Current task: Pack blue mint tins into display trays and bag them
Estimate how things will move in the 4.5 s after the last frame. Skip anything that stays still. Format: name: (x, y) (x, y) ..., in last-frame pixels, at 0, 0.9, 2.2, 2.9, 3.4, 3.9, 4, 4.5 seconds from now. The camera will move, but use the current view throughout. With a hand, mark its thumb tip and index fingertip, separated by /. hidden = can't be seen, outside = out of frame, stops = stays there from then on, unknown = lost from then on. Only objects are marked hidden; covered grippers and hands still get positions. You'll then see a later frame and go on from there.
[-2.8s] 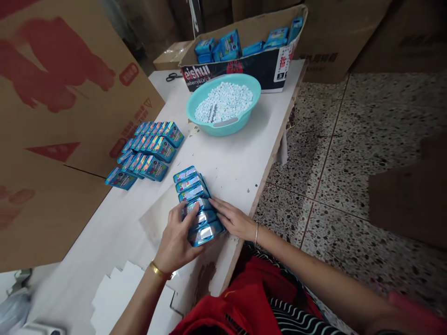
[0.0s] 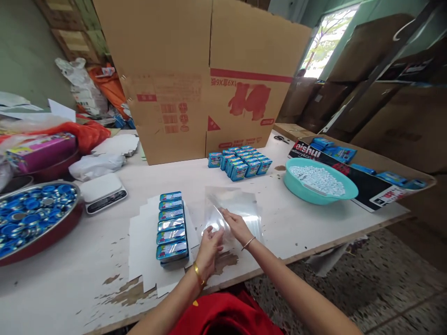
bunch of blue mint tins: (172, 241) (172, 241) (172, 241) (174, 241) (180, 241) (114, 327) outside (148, 306)
blue display tray with mint tins: (172, 228) (172, 228) (172, 228) (173, 228) (178, 229) (126, 288) (127, 300) (158, 281)
clear plastic bag: (218, 220) (238, 220) (227, 214) (197, 232) (196, 228) (174, 226) (179, 232) (187, 213)
left hand: (224, 229)/(218, 227) (237, 220)/(235, 224) (238, 226)/(242, 219) (158, 213)/(172, 222) (174, 216)/(173, 213) (116, 275)/(111, 276) (123, 279)/(117, 279) (163, 256)/(167, 251)
right hand: (223, 211)/(217, 208) (248, 219)/(247, 221) (244, 211)/(234, 201) (198, 236)/(196, 237) (199, 235)/(193, 233) (186, 238)/(179, 231) (189, 239)/(181, 230) (186, 224)/(182, 234)

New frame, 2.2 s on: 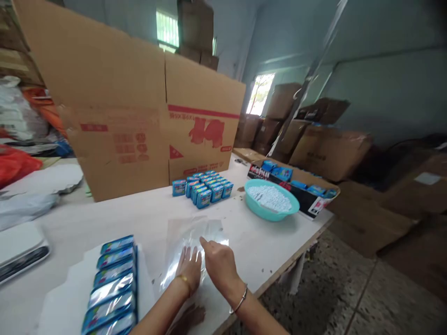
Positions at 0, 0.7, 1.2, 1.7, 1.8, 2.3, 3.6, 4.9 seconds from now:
bunch of blue mint tins: (110, 312) (119, 317) (128, 316) outside outside outside outside outside
blue display tray with mint tins: (114, 287) (120, 295) (128, 294) outside outside outside outside outside
clear plastic bag: (196, 254) (159, 288) (159, 281) (128, 286) (135, 293) (146, 264) (145, 257) (138, 256)
left hand: (207, 269)/(212, 258) (100, 277)/(122, 283) (124, 277)/(125, 270) outside outside outside outside (108, 300)/(119, 276)
right hand: (210, 250)/(201, 239) (158, 296)/(156, 298) (159, 294)/(153, 291) (143, 303)/(133, 295) (147, 303)/(136, 291) (142, 283)/(136, 299) (143, 287)/(137, 289) (136, 274)/(128, 275)

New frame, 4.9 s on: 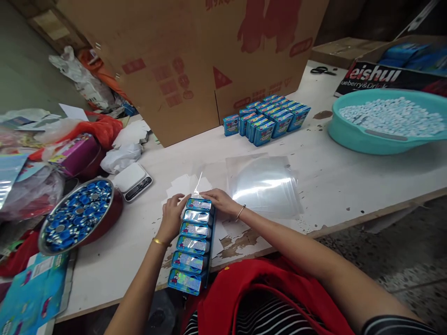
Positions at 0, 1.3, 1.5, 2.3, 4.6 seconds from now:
bunch of blue mint tins: (190, 263) (190, 263) (190, 263) (190, 263) (192, 208)
blue display tray with mint tins: (193, 245) (193, 245) (193, 245) (193, 245) (187, 198)
clear plastic bag: (200, 184) (194, 185) (195, 185) (197, 183) (187, 197)
left hand: (188, 210)/(190, 197) (185, 201)/(187, 199) (185, 197)/(185, 200) (183, 206)/(181, 213) unknown
right hand: (202, 196)/(196, 196) (202, 194)/(196, 192) (209, 198)/(204, 194) (216, 212)/(217, 214) (202, 220)/(198, 205)

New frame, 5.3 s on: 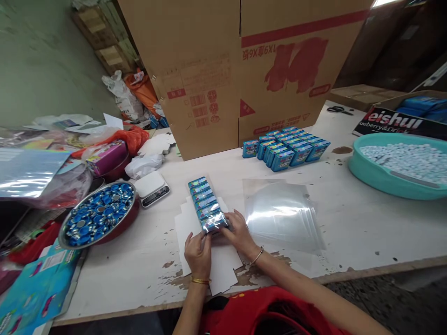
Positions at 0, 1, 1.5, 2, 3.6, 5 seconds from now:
bunch of blue mint tins: (212, 215) (227, 211) (229, 212) (232, 228) outside hidden
blue display tray with mint tins: (207, 206) (218, 205) (214, 210) (217, 232) outside hidden
clear plastic bag: (207, 205) (219, 207) (214, 211) (217, 231) outside hidden
white and blue cardboard tray blank: (208, 244) (208, 244) (208, 244) (208, 244) hidden (216, 234)
left hand: (209, 235)/(208, 233) (193, 193)/(190, 189) (183, 208)/(180, 216) (183, 228)/(180, 233) outside (218, 270)/(221, 266)
right hand: (221, 226)/(219, 218) (251, 225)/(248, 229) (249, 215)/(251, 226) (249, 215)/(254, 223) outside (257, 271)/(250, 265)

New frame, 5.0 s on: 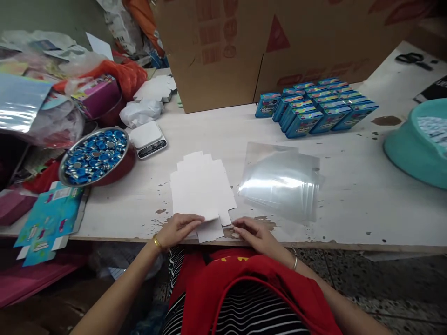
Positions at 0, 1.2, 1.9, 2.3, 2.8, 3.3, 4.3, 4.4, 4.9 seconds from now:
white and blue cardboard tray blank: (203, 193) (202, 197) (202, 197) (212, 199) (213, 192) (213, 191) (208, 186) stops
left hand: (199, 223)/(204, 220) (191, 256)/(187, 218) (186, 231)/(191, 229) (202, 233)/(203, 238) (206, 223)/(207, 225) (215, 224)/(219, 228) unknown
right hand: (236, 229)/(231, 223) (224, 222)/(218, 223) (228, 221)/(222, 224) (245, 226)/(235, 225) (237, 227)/(226, 223) (238, 224)/(226, 216) (227, 222)/(215, 213) (226, 220)/(215, 213) (225, 215)/(221, 215)

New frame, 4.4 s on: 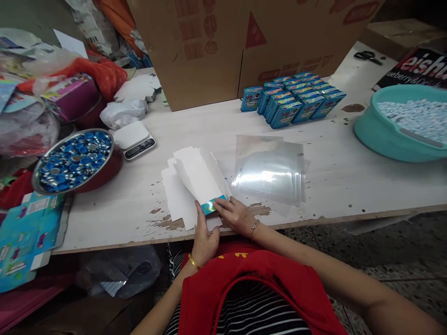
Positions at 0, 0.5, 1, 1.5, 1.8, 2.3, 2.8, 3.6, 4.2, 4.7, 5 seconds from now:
white and blue cardboard tray blank: (201, 180) (201, 180) (206, 178) (209, 196) (200, 196) (205, 193) (205, 196) (203, 189) (205, 190) (203, 192) (206, 198)
right hand: (223, 210)/(211, 205) (222, 207)/(217, 208) (223, 208)/(234, 179) (232, 190)/(216, 179) (223, 196)/(216, 180) (225, 182)/(221, 182) (220, 180)/(217, 181) (213, 201)/(212, 185) (221, 202)/(220, 198) (218, 204)/(219, 201) (228, 198)/(227, 196)

